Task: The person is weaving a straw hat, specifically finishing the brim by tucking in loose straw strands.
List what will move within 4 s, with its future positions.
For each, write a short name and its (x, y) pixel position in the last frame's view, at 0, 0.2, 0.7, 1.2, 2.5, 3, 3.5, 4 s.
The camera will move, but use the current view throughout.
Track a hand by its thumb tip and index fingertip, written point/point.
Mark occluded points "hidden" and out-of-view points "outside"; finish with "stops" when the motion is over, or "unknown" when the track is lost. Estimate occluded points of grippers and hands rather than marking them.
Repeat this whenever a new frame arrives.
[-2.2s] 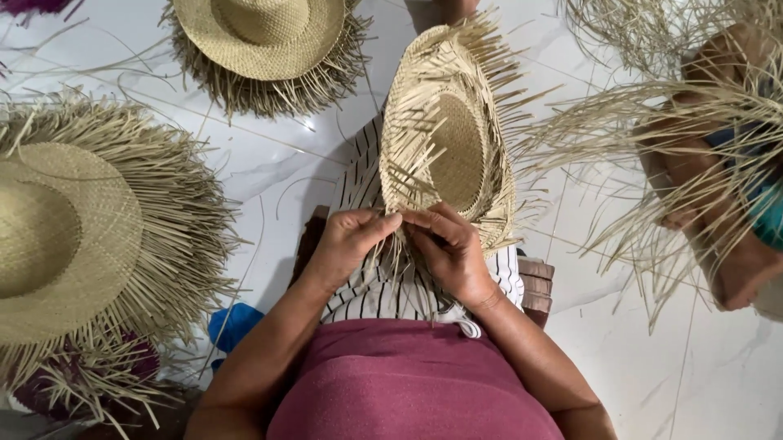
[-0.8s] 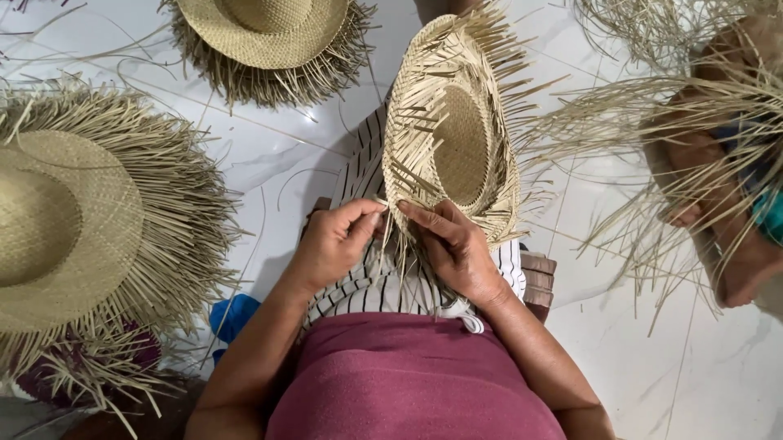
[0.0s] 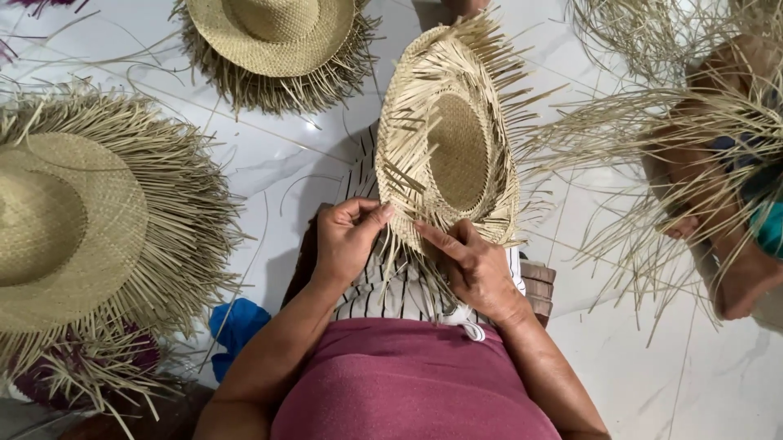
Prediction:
unfinished woven straw hat: (447, 142) (447, 142) (448, 143) (453, 142) (457, 148) (462, 150) stops
left hand: (397, 207)/(394, 213) (399, 209)/(394, 213) (392, 212)/(386, 207) (396, 214)/(389, 204) (395, 222)/(403, 207) (397, 226)/(406, 209) (383, 213)/(405, 206) (396, 241)/(397, 236)
right hand: (445, 248)/(417, 224) (455, 254)/(426, 230) (434, 242)/(412, 230) (432, 237)/(408, 226) (425, 239)/(414, 231) (424, 240)/(416, 231) (430, 235)/(426, 228) (428, 233)/(425, 228)

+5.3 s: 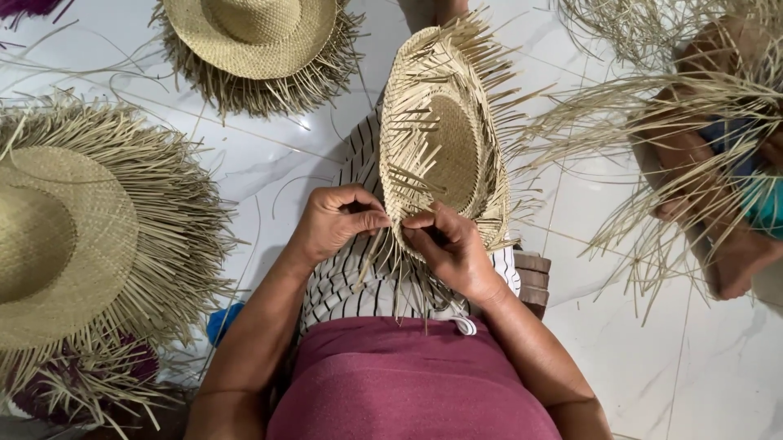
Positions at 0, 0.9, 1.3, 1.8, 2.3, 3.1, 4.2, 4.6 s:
unfinished woven straw hat: (443, 144) (441, 142) (442, 141) (442, 142) (445, 143) (428, 138) (433, 134) (434, 136)
left hand: (388, 221)/(381, 212) (380, 215)/(379, 206) (379, 218)/(379, 212) (382, 220)/(379, 211) (379, 210)/(375, 189) (378, 206)/(383, 217) (384, 215)/(385, 199) (391, 211)/(385, 209)
right hand: (407, 234)/(402, 229) (407, 233)/(402, 228) (410, 232)/(405, 227) (408, 234)/(403, 229) (411, 233)/(399, 218) (431, 243)/(402, 215) (420, 235)/(401, 222) (422, 235)/(401, 224)

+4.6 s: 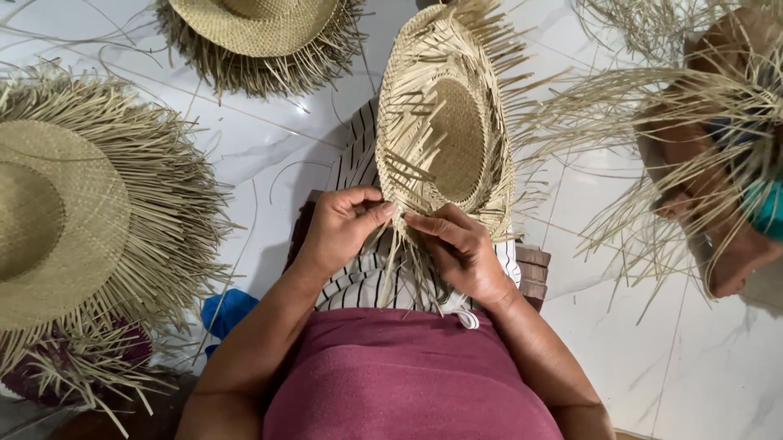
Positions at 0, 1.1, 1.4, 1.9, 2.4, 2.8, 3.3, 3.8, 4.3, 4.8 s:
left hand: (397, 206)/(391, 203) (388, 216)/(405, 205) (374, 193)/(390, 171) (394, 230)/(400, 227) (391, 208)/(390, 204) (391, 206)/(391, 201) (390, 206)/(389, 199) (390, 206)/(388, 201) (392, 207)/(387, 201) (376, 187)/(359, 167)
right hand: (427, 231)/(407, 219) (419, 228)/(408, 224) (425, 224)/(419, 219) (422, 223)/(417, 217) (420, 225)/(414, 219) (420, 225)/(414, 221) (419, 225)/(414, 220) (418, 226)/(414, 220) (416, 227)/(413, 221) (417, 216)/(410, 205)

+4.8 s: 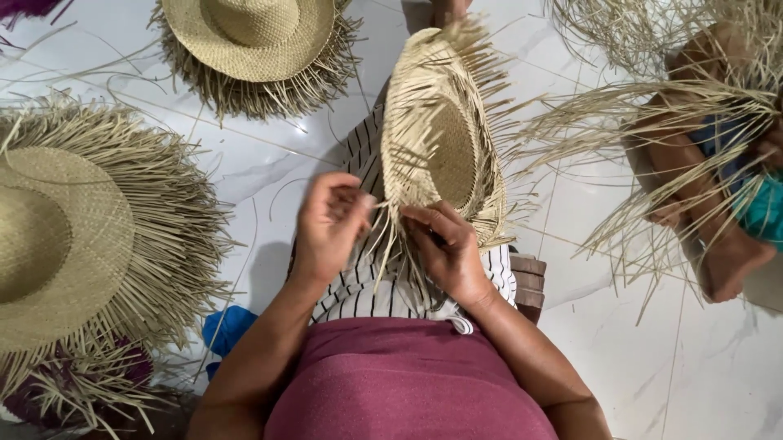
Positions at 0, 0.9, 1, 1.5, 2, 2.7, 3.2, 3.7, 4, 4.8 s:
unfinished woven straw hat: (442, 144) (434, 145) (433, 143) (433, 145) (443, 172) (459, 187) (462, 188) (468, 190) stops
left hand: (368, 198)/(352, 180) (380, 195)/(378, 207) (378, 194)/(376, 207) (380, 193)/(376, 197) (398, 208)/(404, 198) (408, 216)/(415, 207) (416, 219)/(418, 212) (419, 230)/(430, 221) (420, 235)/(436, 223) (425, 232)/(441, 197)
right hand: (409, 224)/(401, 214) (418, 237)/(394, 207) (424, 241)/(399, 211) (494, 213)/(491, 189) (473, 238)/(475, 204) (429, 250)/(420, 231) (435, 252)/(426, 234) (444, 253)/(436, 242) (448, 253)/(437, 239) (446, 244)/(442, 243)

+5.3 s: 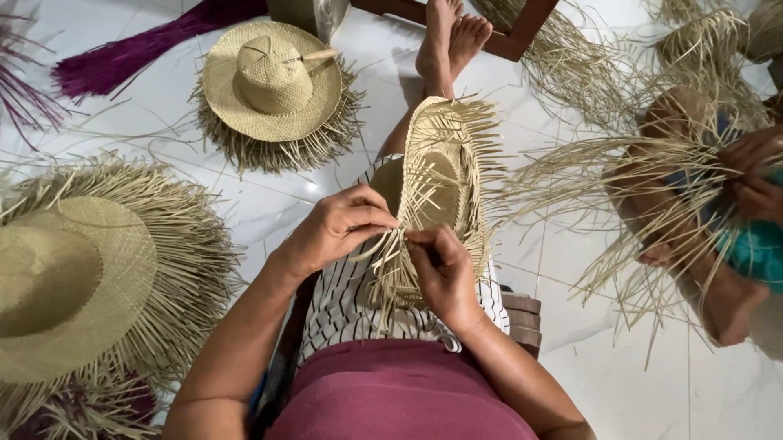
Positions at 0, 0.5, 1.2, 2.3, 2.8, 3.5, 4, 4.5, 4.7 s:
unfinished woven straw hat: (439, 196) (428, 195) (428, 192) (418, 193) (416, 190) (419, 190) (417, 189) (417, 189) (423, 195)
left hand: (384, 225)/(396, 224) (368, 229)/(369, 228) (381, 213)/(365, 195) (363, 221)/(358, 227) (356, 230)/(358, 219) (364, 231)/(362, 219) (365, 230)/(365, 223) (362, 238)/(377, 224) (367, 239)/(380, 225)
right hand: (410, 246)/(408, 240) (395, 246)/(393, 240) (388, 246)/(383, 235) (390, 262)/(371, 232) (413, 269)/(390, 238) (395, 261)/(379, 245) (394, 258)/(378, 244) (401, 260)/(384, 247) (398, 258)/(385, 244)

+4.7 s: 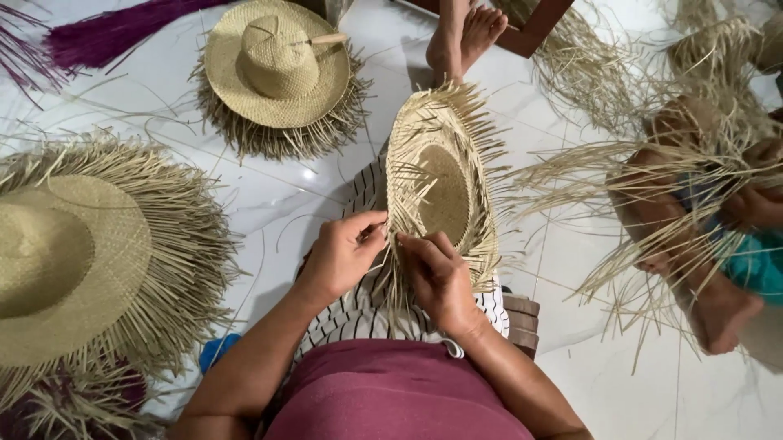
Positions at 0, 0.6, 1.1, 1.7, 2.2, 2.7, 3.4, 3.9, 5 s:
left hand: (378, 232)/(392, 218) (380, 234)/(400, 230) (368, 283)/(402, 259) (389, 232)/(397, 225) (387, 231)/(395, 228) (385, 230)/(384, 227) (397, 233)/(385, 216) (397, 234)/(381, 258) (389, 230)/(384, 221)
right hand: (409, 254)/(397, 239) (421, 254)/(405, 250) (415, 246)/(410, 241) (411, 249)/(407, 244) (405, 250)/(402, 245) (405, 250)/(402, 245) (405, 251)/(402, 244) (407, 250)/(400, 235) (451, 274)/(437, 254)

